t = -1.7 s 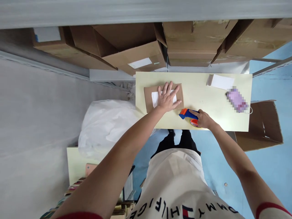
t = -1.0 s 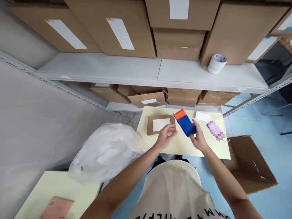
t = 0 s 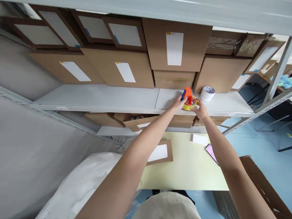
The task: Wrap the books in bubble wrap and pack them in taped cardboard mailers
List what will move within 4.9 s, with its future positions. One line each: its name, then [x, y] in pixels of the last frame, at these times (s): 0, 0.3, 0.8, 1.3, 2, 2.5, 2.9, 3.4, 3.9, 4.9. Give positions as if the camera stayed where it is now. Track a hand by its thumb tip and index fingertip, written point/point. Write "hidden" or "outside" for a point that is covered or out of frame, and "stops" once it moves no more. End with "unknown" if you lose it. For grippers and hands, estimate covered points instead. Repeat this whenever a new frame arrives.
taped cardboard mailer: [160, 152] [160, 152] [160, 152] [165, 160] [173, 159] stops
left hand: [188, 97]/[187, 96] [184, 99]/[184, 98] [149, 169]/[143, 160] [151, 160]/[152, 157] [159, 157]/[157, 152] [183, 142]/[182, 138] [194, 140]/[193, 142] [195, 138]/[195, 138] [198, 140]/[198, 137] [193, 132]/[193, 134]
right hand: [189, 108]/[194, 98] [192, 109]/[198, 99] [177, 164]/[175, 152] [178, 158]/[180, 159] [186, 158]/[187, 157] [199, 144]/[199, 137] [200, 145]/[197, 144] [200, 141]/[199, 142] [198, 140]/[197, 138] [198, 136]/[196, 132]

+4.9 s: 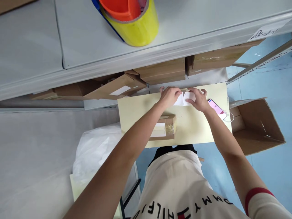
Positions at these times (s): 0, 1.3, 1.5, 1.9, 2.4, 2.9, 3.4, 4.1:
white adhesive label: [184, 99] [148, 133] [135, 152] [119, 160] [102, 160] [105, 158] [100, 161] [134, 148]
left hand: [180, 92]/[181, 96] [135, 156]/[139, 146] [110, 185]/[123, 164] [93, 199]/[112, 178] [95, 195]/[108, 184] [98, 186]/[106, 183] [95, 192]/[103, 189] [96, 159]/[99, 158]
right hand: [189, 97]/[186, 91] [139, 158]/[140, 148] [125, 172]/[125, 165] [108, 187]/[112, 179] [100, 192]/[102, 188] [105, 185]/[106, 181] [89, 198]/[103, 186] [125, 156]/[136, 155]

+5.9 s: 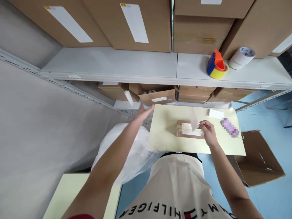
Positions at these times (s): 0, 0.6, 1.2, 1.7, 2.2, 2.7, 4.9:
taped cardboard mailer: [190, 130] [190, 130] [190, 130] [190, 130] [190, 130] [192, 128] [269, 157]
white adhesive label: [195, 120] [190, 133] [194, 138] [193, 129] [191, 129] [191, 128] [269, 156]
left hand: [156, 106]/[149, 102] [181, 132]/[180, 134] [185, 134]/[183, 141] [184, 126]/[184, 131] [183, 127]/[180, 131] [186, 137]/[188, 127] [270, 153]/[263, 141]
right hand: [199, 123]/[199, 126] [193, 141]/[195, 132] [204, 137]/[202, 139] [200, 127]/[199, 130] [198, 130]/[197, 130] [195, 136]/[195, 127] [272, 171]/[274, 169]

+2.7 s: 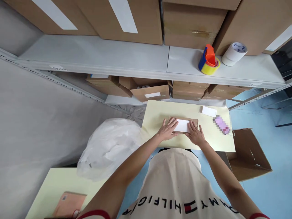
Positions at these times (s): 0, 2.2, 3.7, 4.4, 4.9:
taped cardboard mailer: [183, 125] [255, 154] hidden hidden hidden
white adhesive label: [182, 125] [257, 154] hidden hidden hidden
left hand: [177, 134]/[179, 123] [258, 150]/[253, 139] [114, 200]/[114, 190] outside [73, 213]/[71, 207]
right hand: [186, 133]/[187, 124] [258, 167]/[260, 165] [119, 186]/[119, 181] [96, 204]/[89, 202] [89, 203]/[76, 207]

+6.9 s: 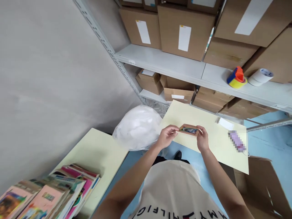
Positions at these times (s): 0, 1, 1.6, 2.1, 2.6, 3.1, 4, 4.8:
small pink book with colorful cover: [189, 130] [189, 120] [198, 124] [204, 126] [204, 125] [205, 126] [209, 122] [209, 122]
left hand: [178, 133]/[178, 131] [181, 126]/[179, 128] [190, 129]/[187, 128] [197, 131]/[195, 132] [196, 129]/[194, 131] [196, 130]/[196, 130] [197, 130]/[196, 126] [201, 126]/[197, 123]
right hand: [194, 130]/[195, 128] [198, 116]/[198, 116] [206, 119]/[205, 118] [212, 120]/[209, 120] [211, 120]/[210, 119] [213, 121]/[212, 122] [210, 117]/[208, 118] [215, 126]/[213, 125]

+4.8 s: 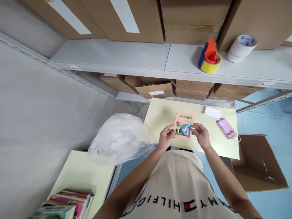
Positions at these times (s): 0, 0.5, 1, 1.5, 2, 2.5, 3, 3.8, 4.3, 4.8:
small pink book with colorful cover: [184, 125] [175, 121] [154, 117] [154, 114] [155, 107] stops
white bubble wrap sheet: hidden hidden hidden hidden hidden hidden hidden [125, 140] [119, 143] [93, 152]
left hand: [176, 130]/[174, 125] [169, 129]/[168, 123] [151, 124]/[153, 119] [150, 122]/[153, 119] [151, 116]/[153, 111] [150, 118]/[151, 112] [143, 141]/[144, 137] [128, 149]/[127, 145] [116, 157]/[117, 152] [95, 160]/[86, 157]
right hand: [191, 128]/[192, 125] [181, 123]/[182, 121] [159, 121]/[161, 118] [160, 123]/[160, 119] [161, 117]/[161, 112] [162, 119]/[166, 113] [163, 134]/[164, 130] [133, 138]/[133, 140] [127, 139]/[125, 139] [79, 148]/[86, 144]

